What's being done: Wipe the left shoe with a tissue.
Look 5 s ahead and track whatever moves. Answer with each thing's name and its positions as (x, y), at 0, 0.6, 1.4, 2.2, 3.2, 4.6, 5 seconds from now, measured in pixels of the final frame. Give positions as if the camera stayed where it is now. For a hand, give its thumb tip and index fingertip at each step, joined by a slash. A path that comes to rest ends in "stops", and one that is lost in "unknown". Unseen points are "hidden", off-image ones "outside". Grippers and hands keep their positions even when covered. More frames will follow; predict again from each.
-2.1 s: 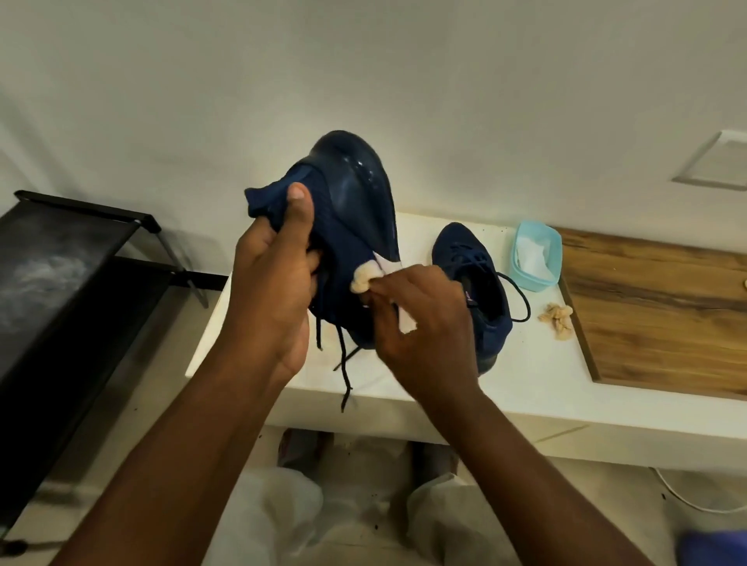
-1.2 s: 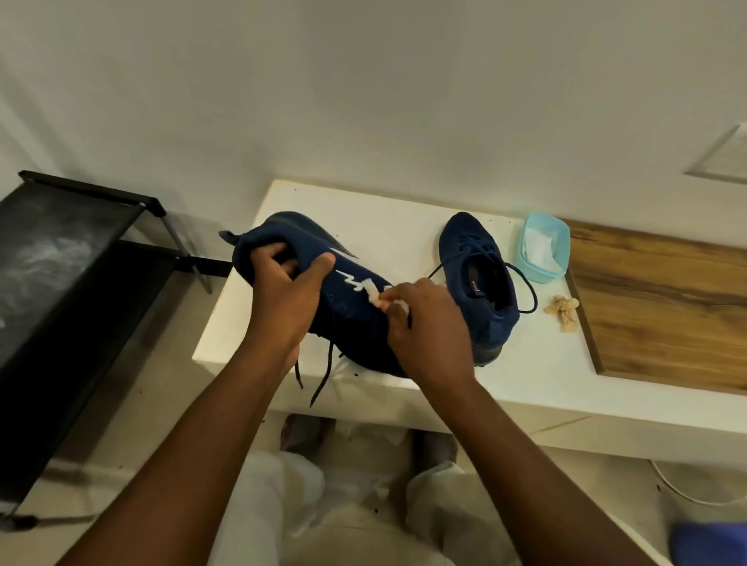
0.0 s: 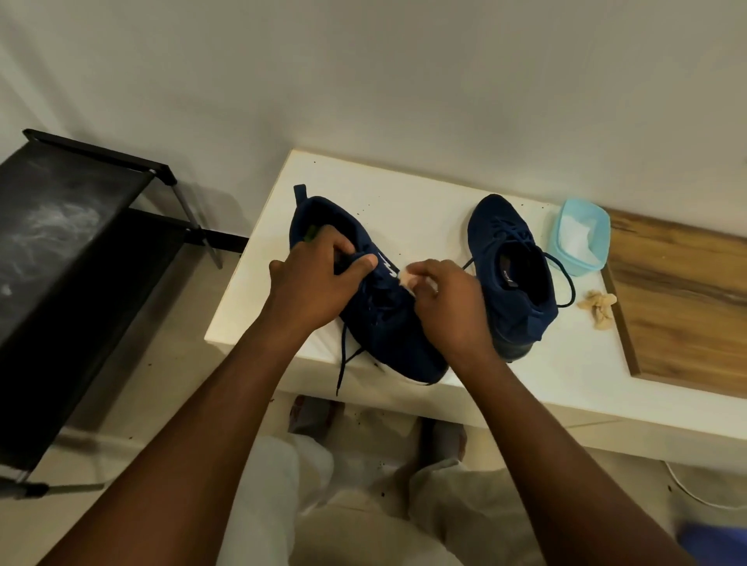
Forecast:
navy blue sneaker: (371, 298) (370, 299) (372, 297) (372, 254) (369, 273) (369, 251) (362, 270)
crumpled white tissue: (409, 280) (407, 301) (404, 311) (405, 274) (408, 268) (357, 259) (374, 252)
left hand: (373, 248)/(352, 252) (358, 242)/(349, 278) (365, 238)/(367, 265) (356, 231)/(354, 255) (372, 258)/(378, 265) (361, 246)/(372, 253) (364, 243)/(377, 254)
right hand: (420, 280)/(407, 269) (419, 301)/(401, 293) (415, 309)/(397, 304) (409, 274)/(406, 267) (424, 278)/(413, 266) (370, 283)/(352, 275) (390, 282)/(373, 267)

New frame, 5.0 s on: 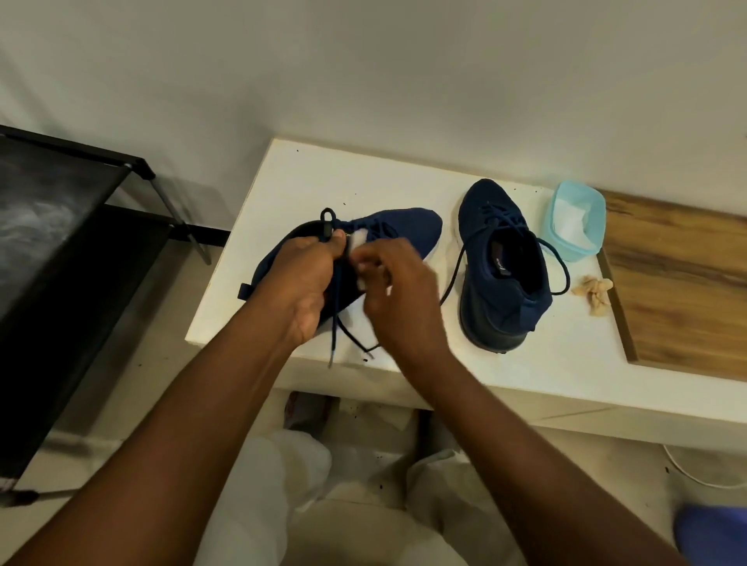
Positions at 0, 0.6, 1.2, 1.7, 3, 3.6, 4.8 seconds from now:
navy blue sneaker: (345, 263) (351, 252) (329, 265) (327, 269) (358, 271) (359, 278) (377, 265)
crumpled white tissue: (357, 243) (392, 264) (317, 283) (306, 329) (406, 184) (399, 212) (351, 301)
left hand: (346, 234)/(361, 245) (370, 268)/(361, 267) (314, 239)/(319, 246) (307, 237)/(310, 245) (377, 273)/(351, 246) (385, 265)/(361, 247) (310, 188)/(389, 220)
right hand: (375, 274)/(356, 259) (396, 277)/(393, 255) (332, 301)/(319, 288) (324, 350)/(305, 328) (425, 182)/(401, 181) (424, 210)/(396, 207) (376, 301)/(350, 289)

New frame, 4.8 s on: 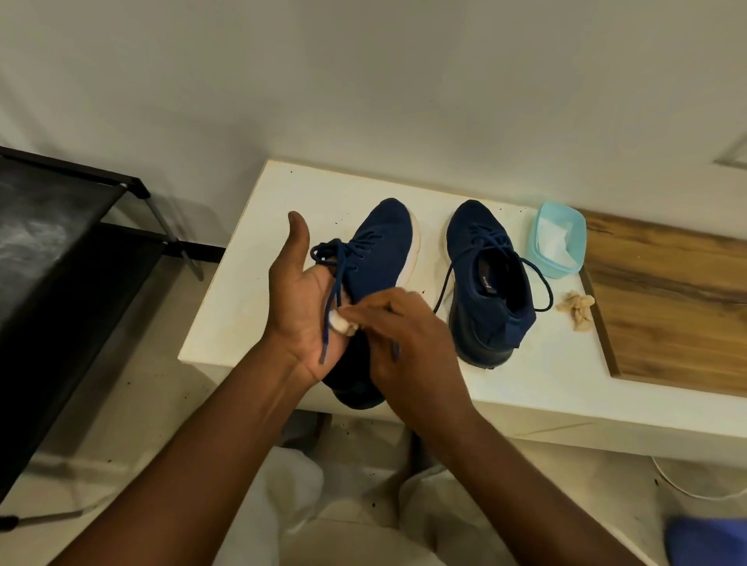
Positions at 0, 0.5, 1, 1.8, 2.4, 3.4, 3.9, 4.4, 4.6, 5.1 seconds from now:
navy blue sneaker: (368, 286) (386, 312) (387, 318) (387, 279) (406, 306) (418, 317) (489, 333) (591, 337) stops
crumpled white tissue: (342, 322) (387, 266) (448, 281) (404, 308) (392, 340) (417, 355) (522, 306) (635, 282) (620, 282) (611, 294)
left hand: (304, 214)/(379, 242) (333, 211)/(397, 261) (359, 226)/(401, 279) (403, 337)/(414, 323) (385, 346)/(416, 295) (432, 400)/(428, 358) (485, 319)/(458, 303) (633, 303)/(636, 259) (597, 320)/(600, 289) (529, 268)/(546, 255)
right hand: (366, 321)/(342, 310) (407, 277)/(387, 267) (461, 275)/(451, 260) (441, 318)/(423, 298) (422, 345)/(405, 336) (436, 353)/(422, 349) (541, 305)/(545, 290) (649, 295)/(645, 281) (630, 300)/(627, 288) (618, 292)/(621, 280)

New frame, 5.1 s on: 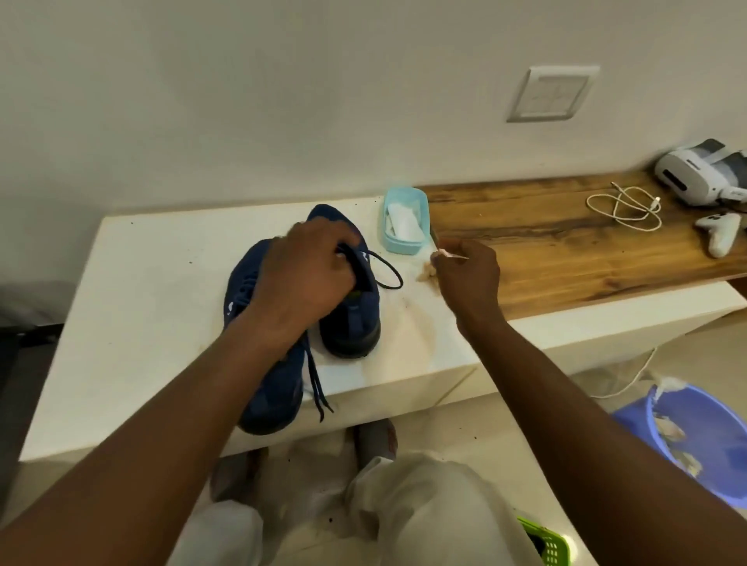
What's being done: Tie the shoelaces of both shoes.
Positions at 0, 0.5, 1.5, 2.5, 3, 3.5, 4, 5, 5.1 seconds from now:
navy blue sneaker: (268, 344) (165, 370) (50, 328) (30, 328) (61, 339) (70, 338) (52, 333) (147, 337) (151, 336)
left hand: (339, 257)/(356, 241) (236, 317)/(236, 294) (192, 244)/(196, 240) (210, 242)/(219, 248) (239, 263)/(228, 261) (243, 278)/(230, 269) (218, 255)/(214, 249) (244, 303)/(248, 274) (246, 304)/(249, 285)
right hand: (438, 254)/(439, 242) (265, 325)/(283, 291) (265, 230)/(260, 233) (237, 238)/(234, 237) (235, 271)/(246, 256) (247, 271)/(238, 240) (237, 267)/(258, 257) (286, 294)/(263, 275) (281, 292)/(270, 279)

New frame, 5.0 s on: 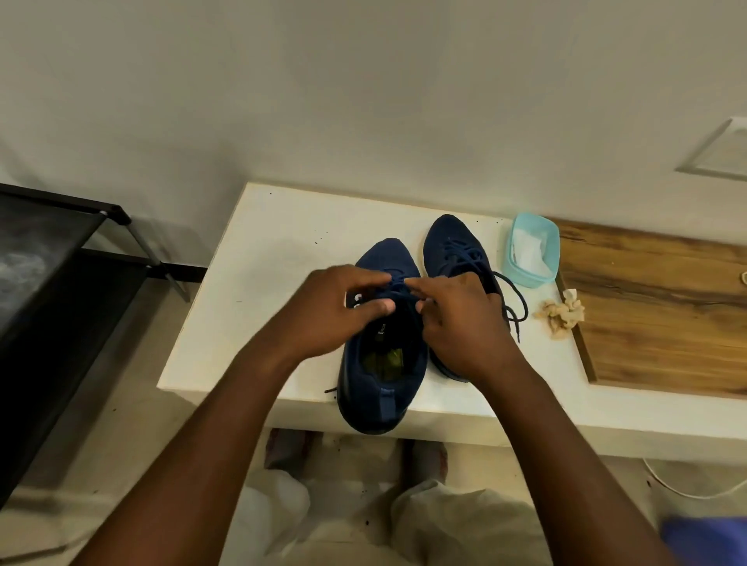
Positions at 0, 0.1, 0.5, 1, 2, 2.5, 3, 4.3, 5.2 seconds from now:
navy blue sneaker: (383, 336) (384, 335) (384, 334) (383, 337) (383, 337) (384, 338) (386, 338) (382, 330) (346, 282)
navy blue sneaker: (458, 266) (458, 266) (458, 266) (458, 266) (458, 266) (458, 266) (458, 266) (458, 266) (500, 304)
left hand: (391, 303)/(396, 275) (393, 305)/(395, 286) (373, 268)/(352, 300) (381, 260)/(393, 257) (392, 263)/(403, 272) (392, 297)/(390, 282) (386, 275)/(387, 268) (371, 324)/(368, 279) (469, 335)/(480, 287)
right hand: (427, 304)/(406, 279) (422, 301)/(409, 284) (428, 273)/(449, 314) (425, 258)/(408, 260) (405, 281)/(413, 260) (407, 291)/(399, 268) (427, 262)/(403, 271) (397, 342)/(406, 288) (498, 284)/(502, 259)

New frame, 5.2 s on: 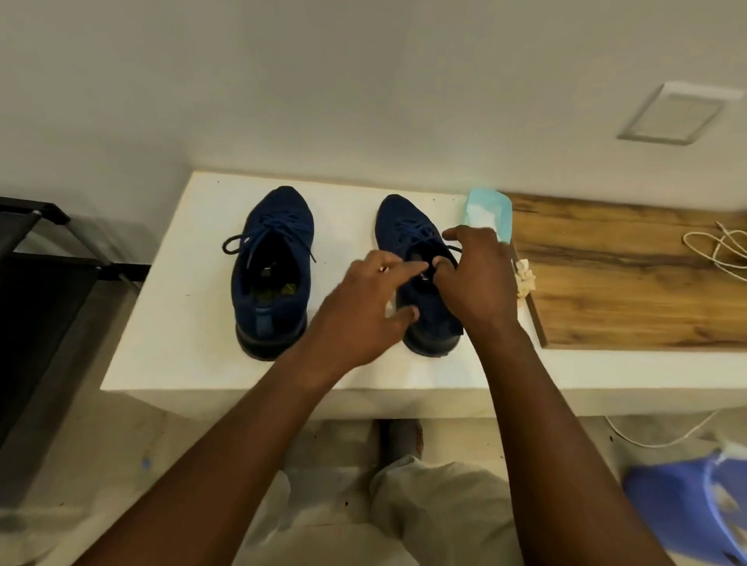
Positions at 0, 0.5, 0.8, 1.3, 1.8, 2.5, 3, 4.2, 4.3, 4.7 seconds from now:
navy blue sneaker: (417, 271) (416, 297) (409, 316) (416, 321) (420, 320) (402, 320) (400, 316) (393, 314) stops
left hand: (416, 309)/(424, 262) (401, 350)/(397, 324) (395, 344)/(386, 343) (394, 262)/(398, 262) (434, 238)/(428, 260) (409, 235)/(408, 243) (401, 259)/(399, 253) (392, 269)/(386, 244) (394, 293)/(389, 273) (380, 270)/(370, 290)
right hand: (444, 258)/(448, 233) (433, 309)/(441, 283) (421, 337)/(433, 308) (449, 232)/(446, 220) (434, 197)/(432, 178) (406, 259)/(426, 236) (409, 262)/(404, 250) (419, 278)/(419, 268) (405, 301)/(402, 283) (423, 293)/(431, 305)

